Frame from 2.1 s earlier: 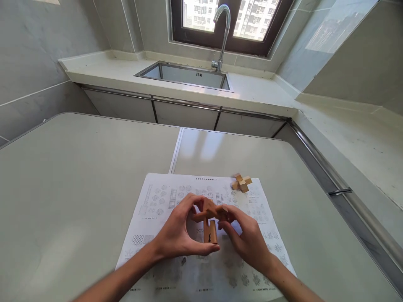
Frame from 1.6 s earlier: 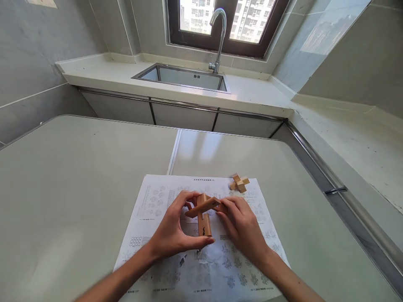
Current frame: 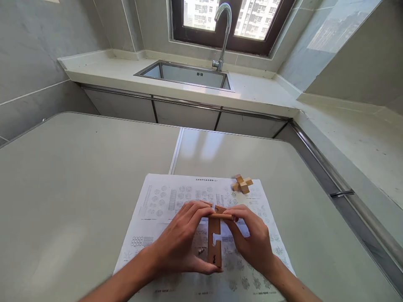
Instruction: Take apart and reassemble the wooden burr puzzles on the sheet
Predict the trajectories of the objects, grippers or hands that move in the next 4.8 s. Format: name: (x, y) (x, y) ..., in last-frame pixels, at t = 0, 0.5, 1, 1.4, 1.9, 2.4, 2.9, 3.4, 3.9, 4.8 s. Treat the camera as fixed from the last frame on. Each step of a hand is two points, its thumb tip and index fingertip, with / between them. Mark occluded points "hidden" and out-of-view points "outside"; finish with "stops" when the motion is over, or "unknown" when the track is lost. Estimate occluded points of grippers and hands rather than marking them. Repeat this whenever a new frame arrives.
flat wooden slat with long slot: (217, 216) (216, 215) (217, 214) (217, 213) (219, 202) (218, 198) (216, 200) (212, 204) (213, 210) (163, 176)
flat notched wooden slat: (215, 241) (206, 246) (207, 244) (207, 244) (194, 234) (207, 214) (213, 236) (211, 229) (210, 237) (176, 187)
flat notched wooden slat: (221, 210) (221, 210) (221, 210) (221, 210) (221, 210) (221, 210) (221, 210) (221, 210) (213, 223) (171, 180)
left hand: (215, 266)/(220, 216) (206, 227)/(226, 217) (201, 226)/(228, 218) (203, 228)/(227, 218) (200, 226)/(216, 213) (205, 220)/(202, 228) (212, 233)/(204, 237) (206, 228)/(210, 219) (213, 245)/(219, 209) (177, 189)/(167, 174)
right hand: (230, 217)/(226, 218) (229, 221)/(228, 225) (228, 221)/(230, 228) (228, 220)/(229, 225) (230, 209)/(230, 214) (229, 201)/(228, 206) (229, 203)/(222, 200) (226, 207)/(216, 202) (223, 211)/(211, 205) (224, 212)/(218, 201)

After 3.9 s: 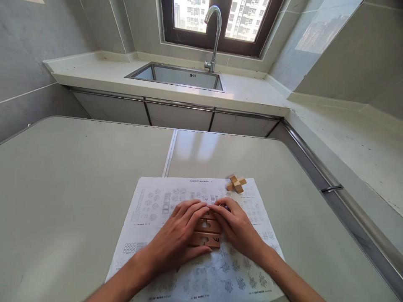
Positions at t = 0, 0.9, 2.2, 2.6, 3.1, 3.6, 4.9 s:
flat wooden slat with long slot: (208, 213) (157, 180) (149, 184) stops
flat notched wooden slat: (205, 240) (170, 191) (161, 196) stops
flat notched wooden slat: (207, 226) (165, 184) (156, 189) stops
chunky notched wooden block: (236, 184) (236, 184) (236, 184) (235, 185) (213, 205) (205, 232) (208, 232)
left hand: (209, 248)/(213, 211) (171, 192)/(160, 177) (200, 227)/(209, 214) (200, 228)/(209, 214) (203, 229)/(202, 200) (211, 253)/(208, 212) (214, 251)/(207, 216)
right hand: (218, 213)/(206, 208) (219, 213)/(213, 203) (230, 200)/(234, 190) (233, 193)/(235, 186) (225, 210)/(222, 219) (212, 232)/(213, 222) (212, 239)/(210, 212)

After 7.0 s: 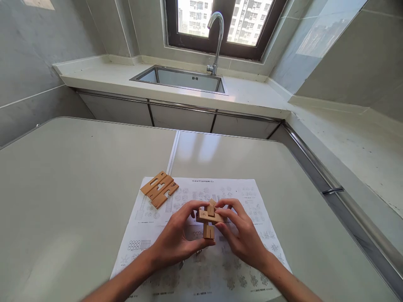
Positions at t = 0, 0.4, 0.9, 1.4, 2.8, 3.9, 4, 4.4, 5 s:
chunky notched wooden block: (209, 226) (201, 214) (202, 219) (197, 226) (129, 224) stops
chunky notched wooden block: (212, 210) (216, 210) (216, 210) (204, 225) (136, 217) stops
chunky notched wooden block: (210, 217) (223, 199) (223, 206) (211, 220) (143, 212) (144, 209) stops
left hand: (213, 241)/(209, 207) (204, 227)/(202, 203) (201, 231)/(204, 206) (209, 238)/(212, 209) (151, 220)/(132, 200) (128, 185)/(111, 193) (129, 186)/(112, 193) (126, 186)/(110, 195) (131, 188)/(115, 197)
right hand: (219, 222)/(214, 218) (228, 203)/(227, 206) (226, 210)/(230, 214) (214, 230)/(216, 230) (214, 224)/(217, 233) (215, 222)/(224, 236) (215, 222)/(225, 238) (224, 215)/(236, 233) (223, 216)/(236, 232)

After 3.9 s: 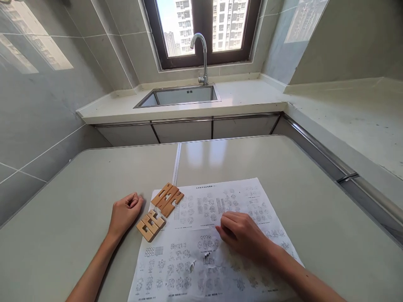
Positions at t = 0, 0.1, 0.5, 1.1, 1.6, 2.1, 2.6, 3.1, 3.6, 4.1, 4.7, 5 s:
flat wooden slat with long slot: (162, 194) (162, 194) (162, 194) (162, 194) (162, 194) (162, 194) (162, 194) (176, 194) (209, 206) (205, 202) (204, 199) (203, 197)
flat notched wooden slat: (173, 204) (173, 204) (173, 204) (173, 204) (173, 204) (173, 204) (173, 204) (183, 207) (218, 226) (216, 233) (213, 213) (214, 209)
flat notched wooden slat: (167, 199) (167, 199) (167, 199) (167, 199) (167, 199) (167, 199) (167, 199) (179, 202) (215, 220) stops
left hand: (141, 200)/(128, 208) (141, 200)/(128, 208) (140, 201)/(128, 210) (144, 202)/(131, 211) (145, 203)/(132, 212) (142, 200)/(131, 210) (169, 217)/(161, 196) (180, 217)/(176, 201) (208, 210)/(205, 206) (204, 203)/(203, 209) (200, 202)/(206, 200) (202, 203)/(207, 194)
right hand: (219, 225)/(229, 238) (220, 225)/(231, 240) (228, 218)/(241, 233) (228, 218)/(242, 233) (226, 220)/(240, 236) (227, 220)/(241, 234) (226, 219)/(240, 234) (225, 219)/(238, 232) (222, 225)/(220, 216) (221, 239)/(220, 226) (221, 215)/(222, 216) (221, 213)/(225, 215)

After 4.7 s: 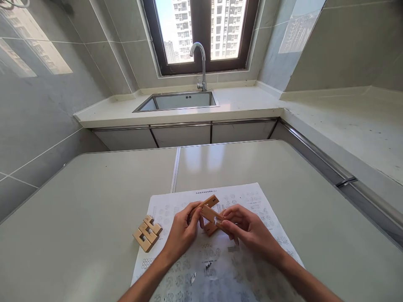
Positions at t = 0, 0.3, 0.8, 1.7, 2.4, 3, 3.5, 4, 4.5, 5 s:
flat wooden slat with long slot: (206, 205) (205, 202) (208, 206) (209, 207) (219, 213) (217, 212) (217, 212) (217, 212) (218, 209) (222, 225)
left hand: (202, 207)/(207, 206) (203, 209)/(208, 199) (205, 217)/(210, 201) (209, 214)/(214, 201) (211, 225)/(217, 207) (210, 223)/(214, 209) (211, 224)/(216, 213) (210, 223)/(217, 213) (210, 221)/(200, 201) (208, 219)/(210, 219)
right hand: (224, 222)/(224, 222) (224, 219)/(227, 222) (227, 216)/(235, 222) (223, 221)/(230, 227) (222, 221)/(227, 224) (221, 224)/(220, 218) (222, 225)/(220, 218) (222, 226)/(219, 219) (227, 216)/(225, 214) (227, 222)/(223, 232)

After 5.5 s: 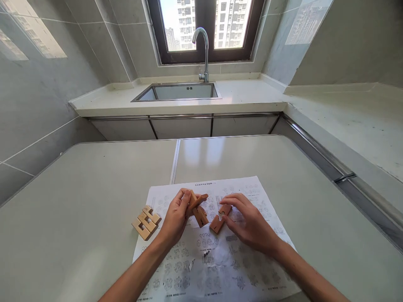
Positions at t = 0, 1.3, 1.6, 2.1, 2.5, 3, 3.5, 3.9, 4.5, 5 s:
flat wooden slat with long slot: (198, 201) (209, 204) (212, 210) (213, 220) (208, 216) (217, 215) (217, 216) (232, 183) (255, 181) (255, 182)
flat notched wooden slat: (198, 211) (208, 212) (212, 216) (217, 233) (213, 226) (215, 228) (213, 225) (236, 186) (253, 178) (256, 183)
flat notched wooden slat: (221, 218) (223, 206) (235, 196) (226, 214) (222, 211) (208, 215) (206, 216) (235, 187) (253, 185) (253, 181)
left hand: (192, 189)/(194, 200) (211, 211)/(209, 193) (214, 216)/(212, 194) (218, 226)/(226, 210) (211, 216)/(220, 201) (215, 234)/(219, 203) (223, 254)/(218, 203) (210, 206)/(207, 191) (199, 218)/(202, 208) (158, 225)/(142, 206)
right hand: (226, 216)/(220, 206) (228, 207)/(228, 212) (237, 195)/(230, 202) (231, 212)/(216, 214) (230, 210)/(220, 209) (221, 215)/(217, 219) (221, 222)/(221, 227) (238, 195)/(236, 199) (252, 184)/(251, 181) (241, 193)/(240, 195)

